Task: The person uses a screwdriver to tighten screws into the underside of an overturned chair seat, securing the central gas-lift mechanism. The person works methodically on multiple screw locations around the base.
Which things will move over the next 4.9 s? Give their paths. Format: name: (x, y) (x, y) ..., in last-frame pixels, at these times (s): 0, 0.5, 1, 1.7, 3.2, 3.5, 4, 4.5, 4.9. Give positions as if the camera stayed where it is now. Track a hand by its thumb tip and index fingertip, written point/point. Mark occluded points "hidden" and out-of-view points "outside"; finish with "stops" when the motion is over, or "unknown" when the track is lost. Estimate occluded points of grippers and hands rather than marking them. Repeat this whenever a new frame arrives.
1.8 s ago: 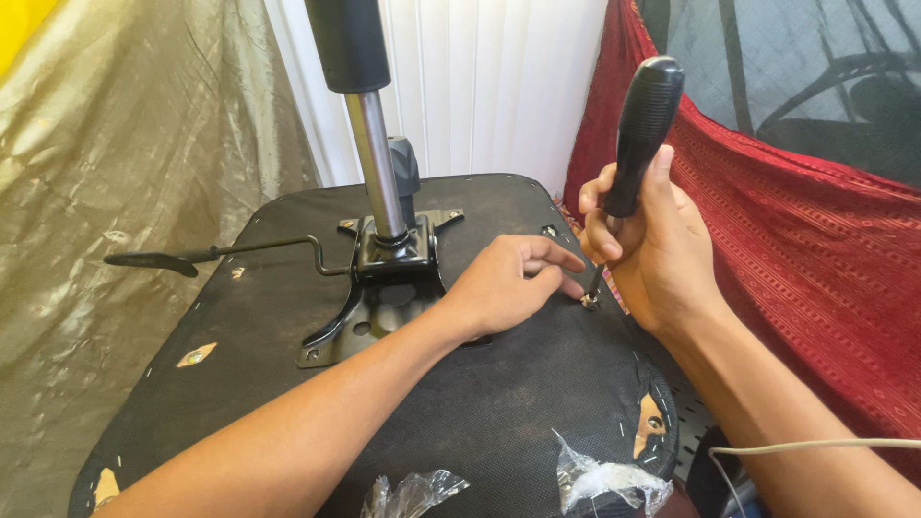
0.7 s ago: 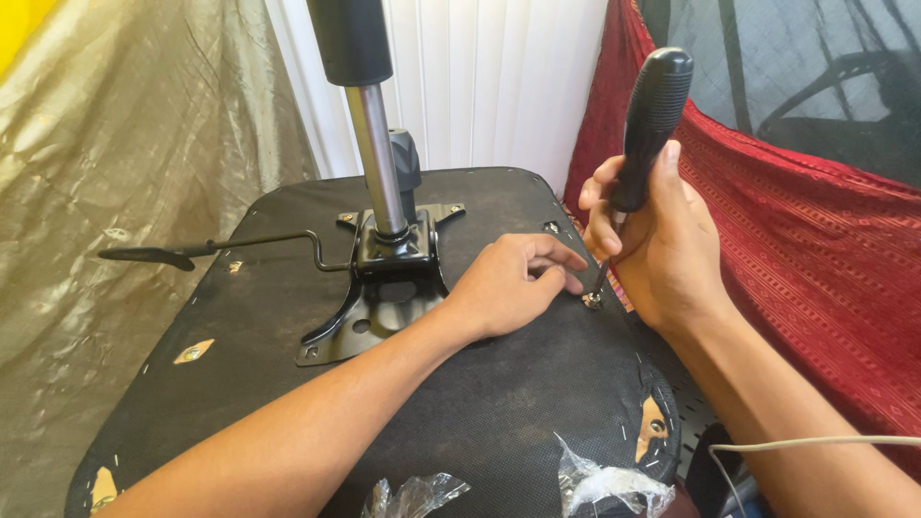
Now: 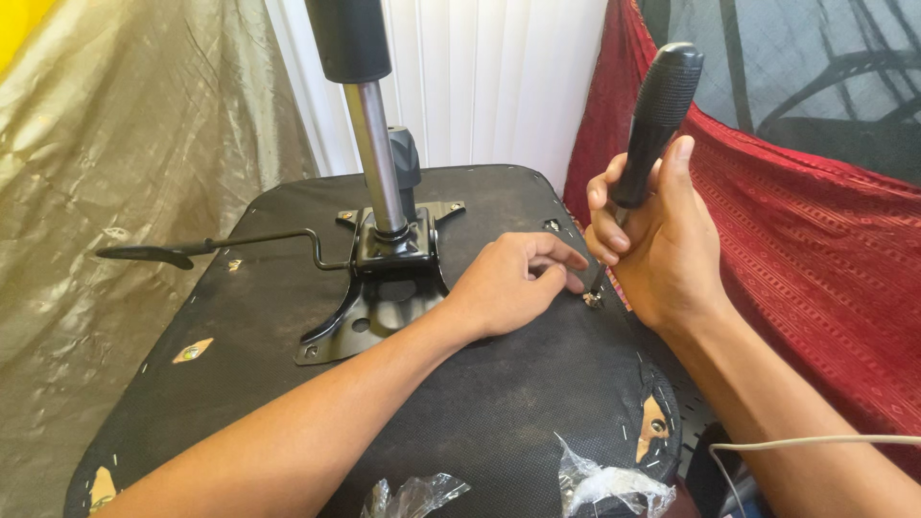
left hand: (554, 269)/(579, 266) (557, 270)/(580, 265) (555, 271)/(580, 266) (555, 270)/(578, 266) (554, 270)/(579, 266) (556, 271)/(579, 265) (594, 275)/(597, 269) stops
right hand: (698, 144)/(617, 176) (671, 147)/(603, 175) (678, 145)/(605, 178) (693, 145)/(602, 176) (676, 150)/(623, 167) (673, 148)/(606, 168) (666, 152)/(604, 172) (646, 149)/(617, 155) (652, 148)/(636, 143)

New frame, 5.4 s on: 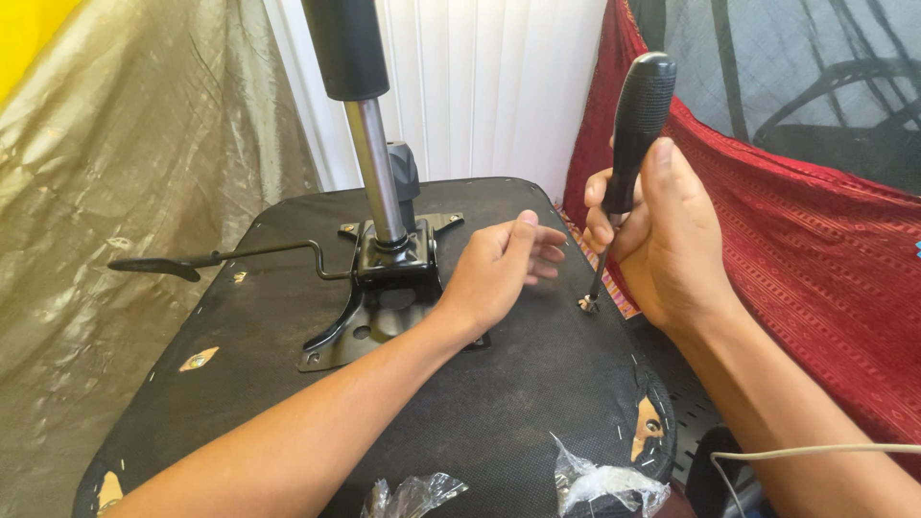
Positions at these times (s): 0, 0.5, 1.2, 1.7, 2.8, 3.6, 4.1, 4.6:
left hand: (529, 214)/(561, 241) (529, 218)/(560, 248) (535, 223)/(563, 252) (538, 225)/(566, 256) (550, 234)/(576, 269) (548, 232)/(574, 266) (569, 253)/(588, 263) (587, 268)/(592, 267)
right hand: (673, 144)/(616, 145) (664, 153)/(614, 162) (674, 149)/(622, 168) (674, 152)/(607, 171) (650, 153)/(623, 166) (680, 145)/(606, 172) (655, 156)/(617, 174) (654, 149)/(589, 159)

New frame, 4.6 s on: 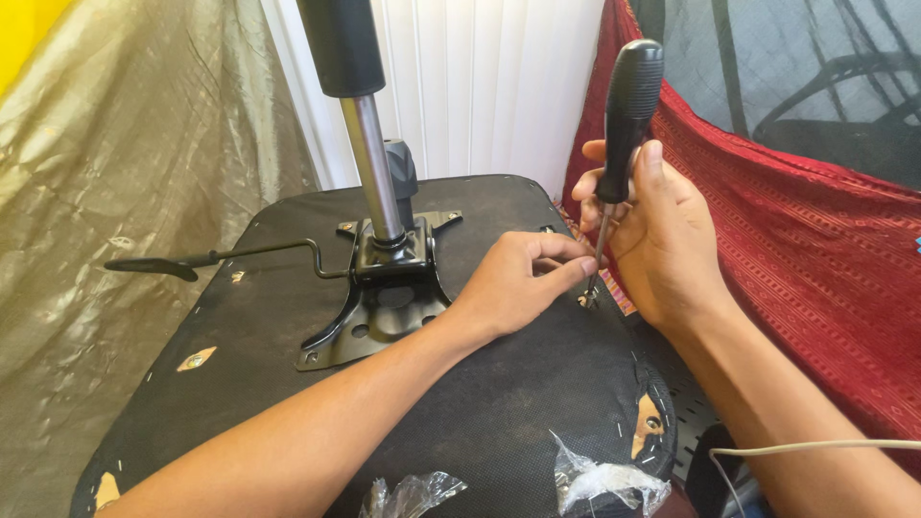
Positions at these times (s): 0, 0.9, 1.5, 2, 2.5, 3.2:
left hand: (590, 266)/(595, 265) (591, 267)/(597, 267) (566, 255)/(584, 255) stops
right hand: (659, 145)/(593, 155) (648, 148)/(621, 155) (654, 144)/(601, 154) (668, 142)/(601, 161) (672, 144)/(613, 163) (669, 144)/(624, 160)

